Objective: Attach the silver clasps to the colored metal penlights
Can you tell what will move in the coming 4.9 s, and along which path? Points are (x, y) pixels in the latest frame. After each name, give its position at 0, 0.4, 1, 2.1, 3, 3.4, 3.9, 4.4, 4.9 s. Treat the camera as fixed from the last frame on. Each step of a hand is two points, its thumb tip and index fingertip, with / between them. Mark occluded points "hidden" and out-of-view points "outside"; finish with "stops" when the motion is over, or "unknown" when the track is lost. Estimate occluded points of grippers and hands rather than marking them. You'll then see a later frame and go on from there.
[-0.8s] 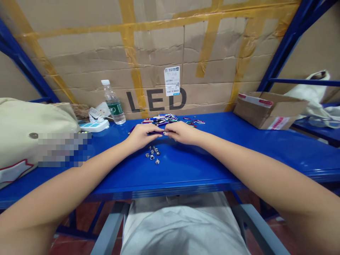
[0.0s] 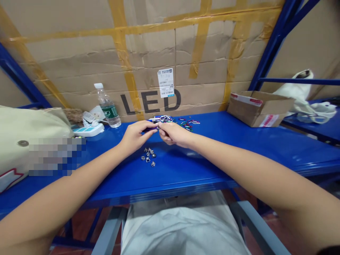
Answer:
left hand: (157, 131)/(158, 127) (157, 129)/(158, 127) (156, 132)/(159, 128) (157, 127)/(156, 136) (158, 128)/(156, 141) (158, 132)/(159, 135) (156, 128)/(161, 121) (152, 126)/(156, 121) (137, 126)/(138, 126)
right hand: (159, 122)/(163, 136) (157, 134)/(161, 135) (158, 128)/(164, 135) (159, 130)/(159, 130) (159, 134)/(162, 131) (161, 128)/(163, 129) (161, 127)/(163, 128) (159, 128)/(162, 129) (173, 140)/(175, 139)

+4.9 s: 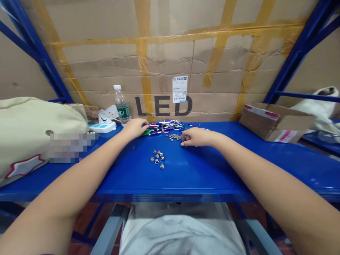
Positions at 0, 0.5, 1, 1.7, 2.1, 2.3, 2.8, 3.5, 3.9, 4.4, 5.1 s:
green metal penlight: (146, 132) (146, 133) (149, 131) (165, 132) stops
silver clasp: hidden (182, 139) (178, 132) (172, 130) (173, 133) (171, 135) (171, 136) (173, 135) stops
left hand: (148, 127)/(149, 127) (144, 135)/(144, 133) (154, 132)/(156, 127) (166, 135)/(170, 132) (167, 135)/(171, 132) (167, 135)/(169, 134) (168, 130)/(161, 139) (168, 132)/(165, 136) (166, 135)/(167, 133) (170, 133)/(168, 132) (167, 128)/(166, 134)
right hand: (182, 144)/(184, 144) (186, 143)/(183, 143) (180, 135)/(177, 134) (171, 131)/(172, 129) (174, 135)/(176, 136) stops

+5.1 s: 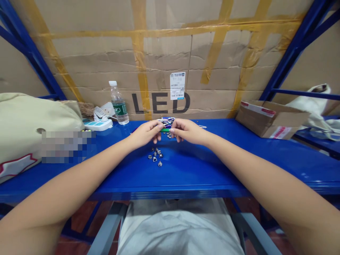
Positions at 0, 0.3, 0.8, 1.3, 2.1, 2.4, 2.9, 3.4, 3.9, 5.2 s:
green metal penlight: (163, 130) (161, 131) (163, 131) (163, 131) (162, 131) (160, 133) (158, 125) (160, 132) (161, 133) (159, 130)
left hand: (165, 125)/(164, 131) (166, 133)/(163, 131) (165, 126)/(159, 135) (164, 133)/(162, 130) (163, 124)/(158, 135) (163, 125)/(155, 136) (157, 125)/(159, 124) (161, 134)/(164, 132) (162, 135)/(166, 133) (160, 132)/(163, 129)
right hand: (169, 130)/(174, 133) (170, 132)/(175, 134) (171, 132)/(175, 133) (171, 132)/(175, 134) (170, 132)/(174, 133) (172, 137)/(173, 138) (174, 134)/(172, 132) (185, 137)/(182, 137) (175, 132)/(171, 125) (175, 129)/(173, 128)

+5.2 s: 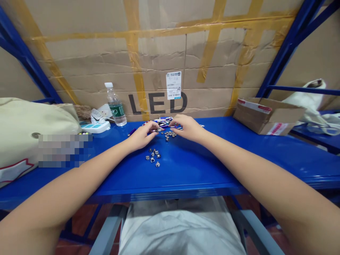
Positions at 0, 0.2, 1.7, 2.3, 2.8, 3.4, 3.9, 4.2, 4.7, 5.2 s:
green metal penlight: (156, 130) (156, 132) (157, 133) (157, 134) stops
silver clasp: hidden hidden hidden hidden hidden hidden (184, 132) (173, 131) (168, 133) (175, 133)
left hand: (157, 133)/(160, 129) (158, 134)/(160, 130) (159, 136)/(160, 132) (159, 137)/(161, 133) (159, 138)/(161, 135) (159, 138)/(161, 135) (159, 139)/(161, 136) (161, 138)/(163, 135) (163, 139)/(165, 136) (160, 137)/(162, 134)
right hand: (172, 129)/(170, 128) (175, 136)/(174, 136) (178, 133)/(176, 133) (188, 137)/(187, 137) (187, 137)/(187, 137) (187, 137)/(187, 138) (187, 138)/(186, 139) (176, 133)/(174, 134) (170, 135)/(169, 134) (176, 134)/(176, 133)

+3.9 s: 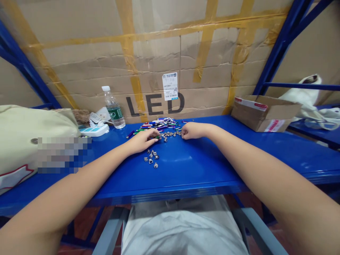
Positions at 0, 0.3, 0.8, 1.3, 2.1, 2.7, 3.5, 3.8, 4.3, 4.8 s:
silver clasp: (182, 132) (170, 132) (166, 134) (173, 134) hidden hidden hidden hidden hidden hidden
right hand: (185, 139)/(184, 139) (174, 133)/(172, 135) (167, 136)/(167, 135) (174, 134)/(174, 134) (170, 139)/(170, 139) (164, 133)/(163, 132) (167, 138)/(168, 137) (167, 141)/(167, 142) (168, 136)/(166, 134) (166, 133)/(167, 134)

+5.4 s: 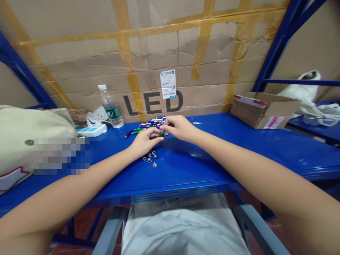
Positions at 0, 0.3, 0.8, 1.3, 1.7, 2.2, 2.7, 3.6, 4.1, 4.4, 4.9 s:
green metal penlight: (160, 134) (160, 134) (160, 135) (159, 132) (156, 131) (160, 129) (161, 127) (157, 124) (157, 129) (154, 130) (160, 130)
silver clasp: (162, 130) (161, 129) (161, 130) (160, 127) (162, 127) (167, 125) (168, 123) (166, 121) (166, 130) (163, 130) (166, 129)
left hand: (165, 139)/(162, 135) (166, 141)/(161, 135) (167, 141)/(159, 138) (163, 136)/(156, 136) (163, 132)/(158, 131) (159, 124)/(160, 130) (163, 130)/(160, 134) (157, 127)/(155, 126) (155, 132)/(155, 130) (153, 133)/(154, 129) (154, 134)/(158, 135)
right hand: (161, 126)/(167, 130) (160, 127)/(165, 131) (159, 127)/(167, 131) (159, 123)/(166, 128) (160, 120)/(165, 127) (164, 118)/(167, 126) (166, 117)/(169, 126) (168, 112)/(165, 124) (164, 132)/(169, 136) (162, 129)/(168, 138) (164, 125)/(171, 135)

